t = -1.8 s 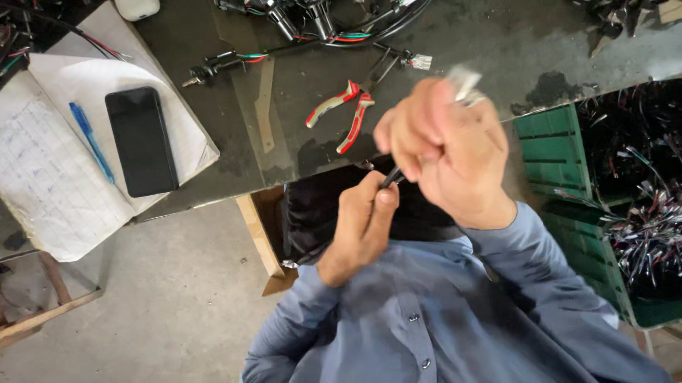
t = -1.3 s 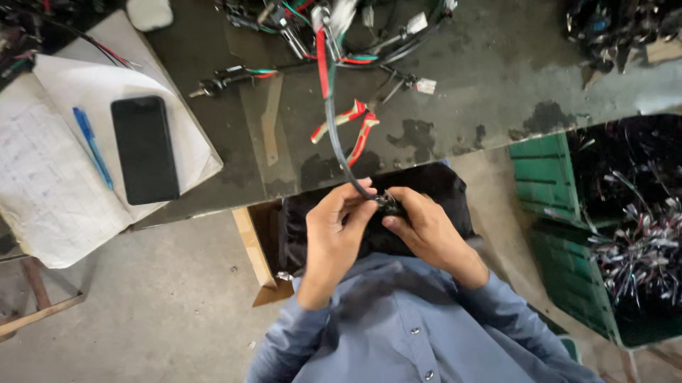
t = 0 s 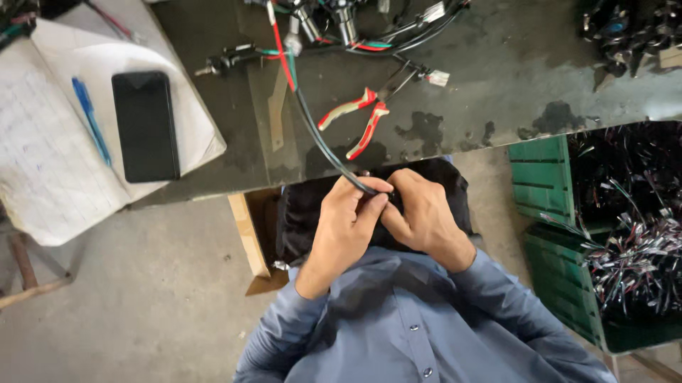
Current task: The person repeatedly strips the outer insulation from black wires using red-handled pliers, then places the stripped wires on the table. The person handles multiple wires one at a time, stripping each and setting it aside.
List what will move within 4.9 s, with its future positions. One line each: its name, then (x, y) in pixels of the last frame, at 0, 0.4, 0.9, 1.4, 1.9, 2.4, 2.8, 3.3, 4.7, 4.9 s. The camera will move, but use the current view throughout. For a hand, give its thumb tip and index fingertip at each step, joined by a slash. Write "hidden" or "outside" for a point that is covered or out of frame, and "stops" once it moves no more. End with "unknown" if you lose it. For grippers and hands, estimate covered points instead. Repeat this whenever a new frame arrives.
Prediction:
red-handled pliers: (374, 103) (374, 103) (370, 149) (390, 185) (371, 203) (371, 190) (379, 200) (373, 210) (351, 91) (351, 91)
black cable with ignition switch: (315, 136) (302, 199) (387, 90) (342, 130) (337, 131) (331, 130) (333, 153) (333, 144) hidden hidden
black cable with ignition switch: (309, 48) (309, 48) (309, 48) (309, 48) (309, 48) (309, 48) (309, 48) (309, 48) (468, 154) (453, 148)
left hand: (380, 193)/(381, 178) (387, 230)/(387, 217) (375, 167)/(368, 147) (396, 203)/(387, 192) (378, 214)/(365, 208) (380, 202)/(367, 193) (391, 204)/(387, 184) (384, 213)/(369, 205) (391, 196)/(393, 183) (402, 184)/(403, 181)
right hand: (385, 204)/(390, 188) (392, 229)/(393, 225) (413, 174)/(415, 152) (406, 197)/(395, 166) (395, 193)/(390, 170) (394, 188)/(403, 171) (398, 215)/(407, 193) (391, 204)/(397, 188) (477, 115)/(441, 128) (481, 116)/(452, 131)

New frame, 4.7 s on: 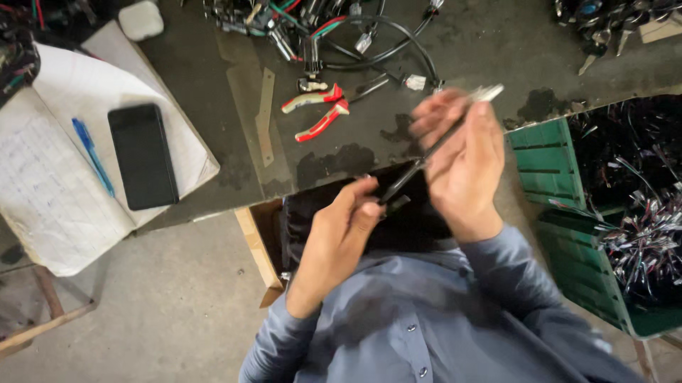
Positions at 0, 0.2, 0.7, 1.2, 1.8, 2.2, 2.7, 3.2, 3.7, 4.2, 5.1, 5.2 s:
black cable with ignition switch: (424, 157) (413, 153) (329, 150) (269, 187) (371, 165) (324, 139) (258, 158) (265, 188) (257, 191) (301, 164) (331, 153) (325, 152)
left hand: (379, 202)/(381, 189) (388, 190)/(390, 187) (327, 183)/(351, 203) (284, 206)/(318, 212) (357, 194)/(365, 206) (345, 193)/(336, 171) (344, 203)/(336, 179) (348, 213)/(335, 190) (348, 207)/(335, 193) (350, 214)/(338, 193) (355, 225)/(343, 192) (358, 222)/(346, 197)
right hand: (445, 118)/(415, 133) (452, 119)/(428, 135) (377, 215)/(360, 170) (355, 216)/(364, 189) (427, 107)/(400, 130) (367, 215)/(365, 202) (362, 211)/(355, 211) (357, 223)/(357, 201) (358, 224)/(360, 200) (366, 222)/(358, 232) (362, 234)/(361, 223) (362, 233)/(361, 221)

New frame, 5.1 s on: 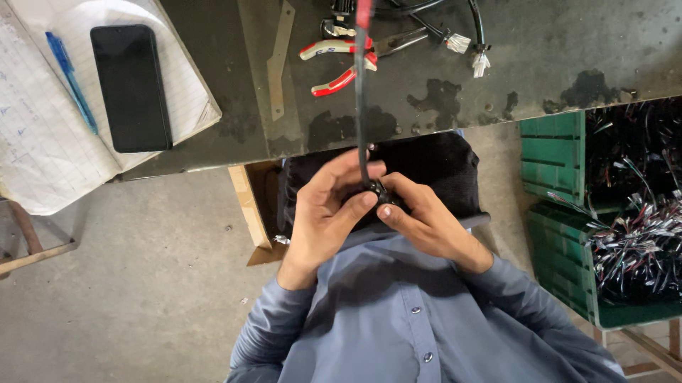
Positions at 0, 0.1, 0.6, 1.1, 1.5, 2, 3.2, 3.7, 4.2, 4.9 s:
red-handled pliers: (364, 53) (364, 53) (364, 53) (364, 53) (364, 53) (353, 144) (380, 193) (387, 191) (356, 169) (358, 58)
black cable with ignition switch: (361, 112) (353, 110) (328, 113) (293, 139) (316, 139) (422, 80) (358, 105) (310, 170) (614, 100) hidden
black cable with ignition switch: (473, 6) (473, 6) (473, 6) (473, 6) (473, 6) (473, 6) (473, 6) (473, 6) (473, 6) (493, 139)
left hand: (376, 199)/(365, 160) (377, 195)/(366, 165) (374, 193)/(362, 168) (382, 188)/(386, 172) (398, 196)/(400, 183) (366, 155)/(354, 150) (389, 204)/(377, 192) (393, 199)/(393, 176) (361, 182)/(342, 172) (408, 165)/(410, 137)
right hand: (378, 208)/(377, 195) (378, 207)/(377, 193) (380, 200)/(375, 178) (388, 190)/(397, 175) (402, 200)/(395, 202) (430, 167)/(429, 144) (404, 180)/(410, 155) (417, 232)/(419, 211) (519, 125)/(541, 91) (515, 146)/(522, 108)

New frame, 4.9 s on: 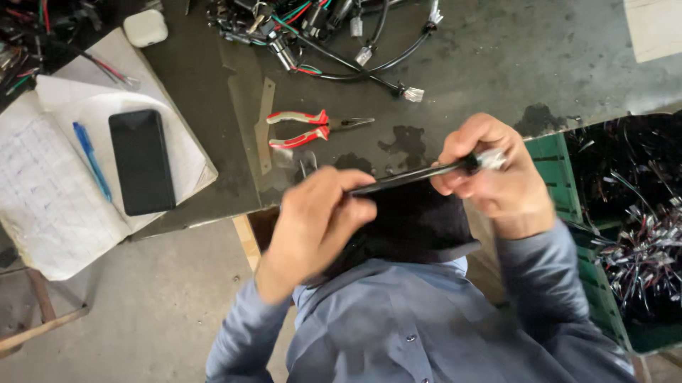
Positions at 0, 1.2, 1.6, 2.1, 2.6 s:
black cable with ignition switch: (400, 179) (355, 156) (336, 153) (349, 176) (344, 145)
left hand: (369, 204)/(367, 181) (336, 194)/(355, 210) (324, 183)/(342, 190) (315, 204)/(335, 216) (353, 208)/(349, 200)
right hand: (448, 179)/(449, 147) (364, 255)/(356, 226) (360, 249)/(359, 223) (370, 229)/(367, 213) (370, 223)/(367, 206)

